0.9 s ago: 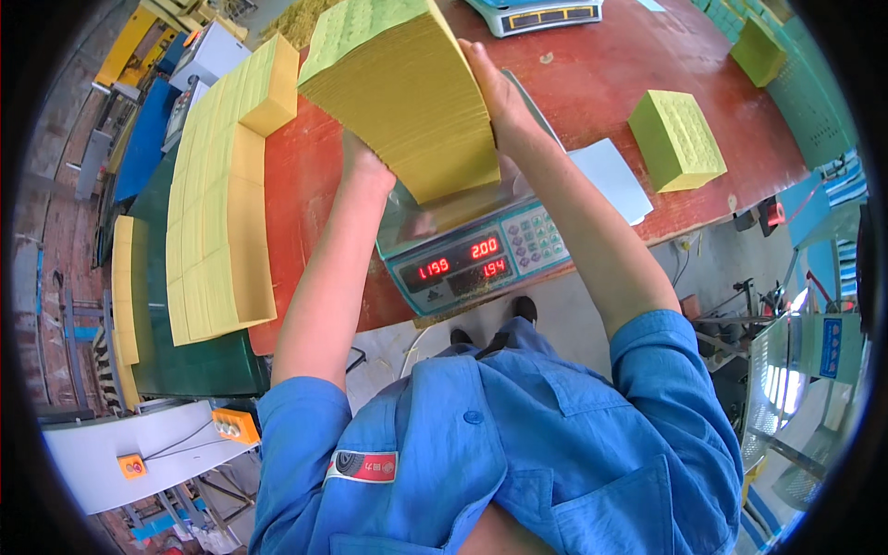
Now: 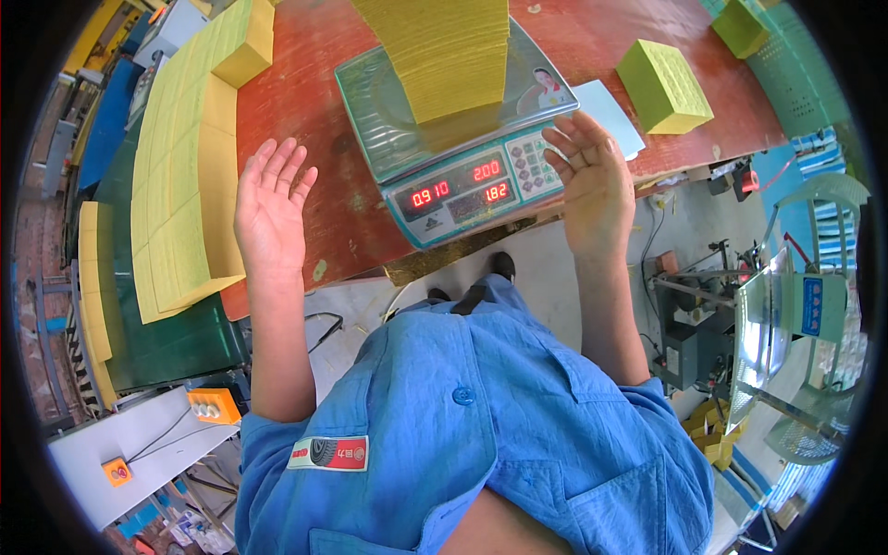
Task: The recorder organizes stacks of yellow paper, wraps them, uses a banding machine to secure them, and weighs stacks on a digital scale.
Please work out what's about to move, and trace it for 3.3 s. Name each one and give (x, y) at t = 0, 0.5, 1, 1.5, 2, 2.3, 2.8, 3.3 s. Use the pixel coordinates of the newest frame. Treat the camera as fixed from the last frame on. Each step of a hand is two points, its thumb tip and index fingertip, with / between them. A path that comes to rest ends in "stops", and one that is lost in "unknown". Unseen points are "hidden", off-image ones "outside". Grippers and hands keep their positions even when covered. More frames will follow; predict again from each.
thin bundle of embossed yellow sheets: hidden hidden hidden outside (601, 79) (638, 121) (665, 105) (669, 73)
left hand: (248, 161)/(275, 142) (276, 124)/(304, 110) outside outside (604, 168)/(617, 147) (596, 117)/(593, 116) (640, 119)/(641, 123) (637, 91)/(636, 93)
right hand: (607, 142)/(579, 114) (606, 107)/(577, 89) (582, 88)/(560, 82) (563, 115)/(546, 112) (625, 113)/(586, 90) (655, 150)/(639, 126) (693, 132)/(689, 123) (702, 104)/(709, 82)

